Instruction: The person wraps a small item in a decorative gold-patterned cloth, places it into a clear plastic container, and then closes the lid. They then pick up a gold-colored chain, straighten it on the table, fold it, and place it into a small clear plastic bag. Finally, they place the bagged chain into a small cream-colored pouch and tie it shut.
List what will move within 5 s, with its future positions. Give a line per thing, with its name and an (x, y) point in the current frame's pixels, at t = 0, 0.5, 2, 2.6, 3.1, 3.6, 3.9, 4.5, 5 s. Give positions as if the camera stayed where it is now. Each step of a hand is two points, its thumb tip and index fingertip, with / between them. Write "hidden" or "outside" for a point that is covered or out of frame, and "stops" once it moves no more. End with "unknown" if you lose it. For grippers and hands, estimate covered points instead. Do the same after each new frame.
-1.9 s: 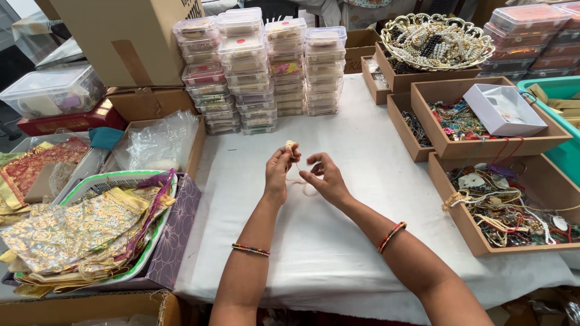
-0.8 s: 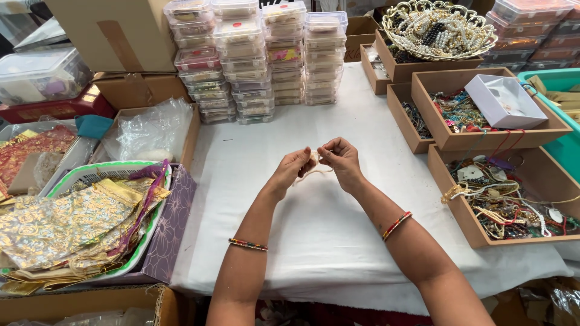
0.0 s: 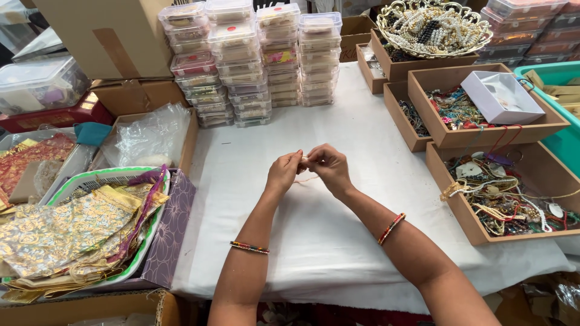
gold chain: (304, 164) (291, 144) (304, 162) (301, 161) (295, 157) (301, 171) (300, 165) (302, 166) (305, 162)
left hand: (301, 151)/(304, 167) (296, 145)/(299, 141) (307, 155)/(308, 163) (293, 147)/(301, 160) (299, 150)/(299, 164) (301, 154)/(306, 170) (292, 152)/(302, 166) (302, 156)/(305, 162) (304, 157)/(308, 155)
right hand: (305, 162)/(310, 162) (306, 175)/(310, 170) (310, 157)/(309, 155) (308, 160)/(309, 160) (307, 172)/(300, 172) (302, 167)/(302, 162) (301, 168)/(297, 156) (303, 163)/(305, 162) (309, 156)/(303, 145)

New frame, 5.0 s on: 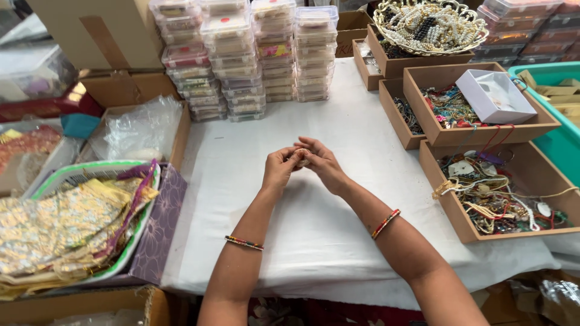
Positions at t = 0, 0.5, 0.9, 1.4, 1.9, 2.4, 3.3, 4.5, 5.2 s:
gold chain: (302, 156) (301, 164) (301, 160) (301, 166) (302, 165) (303, 165) (304, 165) (305, 152) (312, 148)
small clear plastic bag: hidden hidden hidden hidden hidden hidden hidden (289, 127) (290, 140)
left hand: (301, 151)/(305, 149) (296, 153)/(299, 154) (295, 151)/(293, 150) (185, 112)/(148, 105) (178, 124)/(169, 120) (186, 114)/(171, 120) (191, 122)/(174, 144) (275, 131)/(265, 117) (307, 152)/(307, 142)
right hand: (305, 150)/(299, 139) (302, 156)/(297, 151) (304, 154)/(301, 151) (301, 160)/(298, 157) (302, 160)/(299, 156) (304, 159)/(300, 156) (304, 159)/(300, 155) (306, 146)/(303, 142) (316, 143)/(313, 138)

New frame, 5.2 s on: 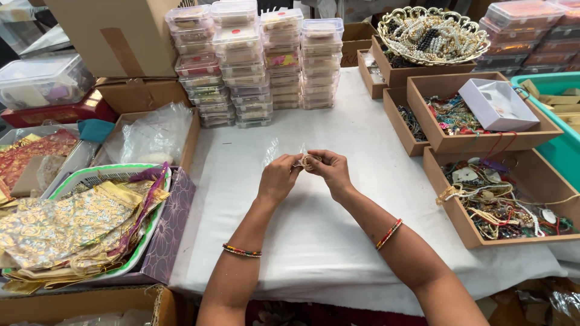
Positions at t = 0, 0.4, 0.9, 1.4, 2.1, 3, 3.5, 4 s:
gold chain: (307, 163) (300, 166) (300, 170) (307, 172) (303, 164) (313, 163) (306, 178) (313, 176)
small clear plastic bag: (285, 154) (272, 156) (289, 159) (283, 163) (302, 162) (309, 142) (313, 159) (323, 166)
left hand: (302, 167)/(301, 156) (286, 160)/(283, 158) (294, 167)/(297, 152) (304, 166)/(306, 161) (296, 158)/(298, 154) (302, 160)/(285, 140) (300, 157)/(298, 159) (306, 170)/(302, 157)
right hand: (310, 158)/(308, 152) (303, 165)/(299, 157) (302, 169)/(298, 162) (309, 174)/(312, 168) (308, 159)/(313, 155) (322, 127)/(327, 127) (343, 155)/(340, 148) (344, 155)/(344, 153)

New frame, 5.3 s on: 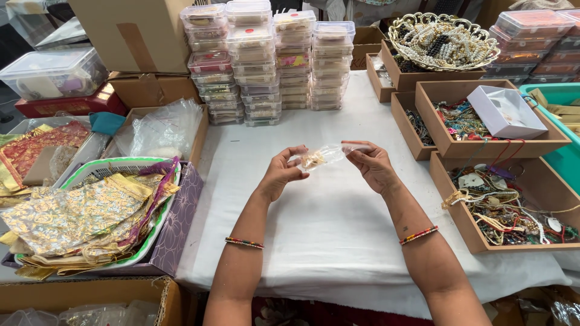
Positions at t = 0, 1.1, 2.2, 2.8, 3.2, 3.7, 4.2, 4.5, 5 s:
gold chain: (314, 159) (318, 158) (320, 172) (320, 171) (320, 181) (322, 184) (321, 186) (315, 180) (321, 176)
small clear plastic bag: (322, 157) (330, 155) (327, 166) (329, 152) (322, 160) (321, 179) (321, 178) (315, 176) (321, 173)
left hand: (302, 170)/(305, 150) (313, 160)/(307, 155) (313, 168)/(312, 157) (312, 167)/(310, 168) (318, 173)/(315, 169) (315, 170)/(314, 166) (315, 174)/(315, 171) (306, 170)/(306, 168) (309, 160)/(318, 168)
right hand: (354, 150)/(350, 143) (355, 148)/(358, 141) (353, 149)/(355, 150) (330, 164)/(325, 162) (327, 169)/(323, 163) (326, 170)/(322, 167) (327, 173)/(321, 169) (332, 199)/(313, 167) (329, 165)/(327, 173)

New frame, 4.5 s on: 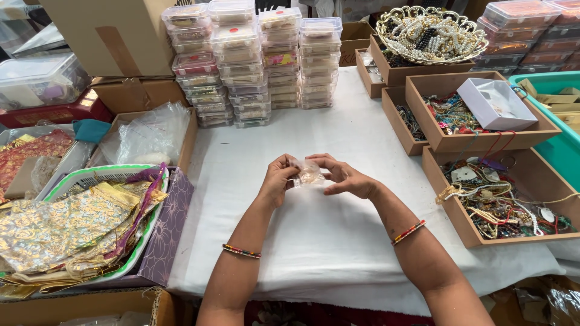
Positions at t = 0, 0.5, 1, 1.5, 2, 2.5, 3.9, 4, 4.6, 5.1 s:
left hand: (300, 168)/(299, 166) (302, 158)/(312, 166) (306, 165)/(307, 167) (307, 168)/(304, 168) (304, 170)/(304, 167) (299, 171)/(306, 173) (315, 174)/(304, 151) (313, 171)/(302, 148) (314, 173)/(314, 158) (311, 174)/(311, 160)
right hand: (326, 196)/(306, 165) (322, 163)/(320, 170) (319, 166)/(315, 167) (320, 166)/(309, 162) (322, 169)/(313, 166) (319, 168)/(317, 150) (321, 161)/(316, 153) (320, 161)/(317, 155) (327, 152)/(317, 155) (317, 161)/(313, 162)

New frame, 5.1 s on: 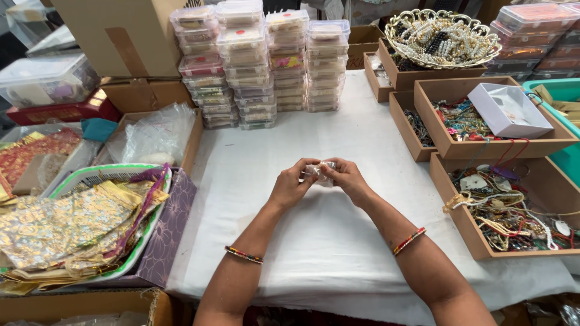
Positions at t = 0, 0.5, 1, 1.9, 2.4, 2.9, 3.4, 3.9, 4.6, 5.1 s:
small cream-colored pouch: hidden hidden hidden hidden (95, 161) (278, 178) (282, 176) (295, 174) (309, 170) (299, 172)
gold-patterned cloth: (67, 224) (67, 224) (67, 224) (65, 230) (81, 209) (67, 232) stops
left hand: (317, 177)/(318, 163) (310, 164)/(310, 153) (147, 152)/(141, 141) (49, 273)/(45, 261) (51, 140)/(42, 127) (267, 154)/(266, 147) (300, 178)/(294, 175) (306, 181)/(303, 181) (309, 178)/(316, 169) (312, 183)/(318, 168)
right hand: (324, 165)/(320, 166) (321, 170)/(317, 166) (323, 166)/(322, 165) (325, 166)/(324, 165) (324, 168)/(324, 168) (328, 169)/(327, 169) (331, 168)/(330, 164) (334, 181)/(327, 169) (332, 179)/(322, 177) (329, 178)/(324, 175)

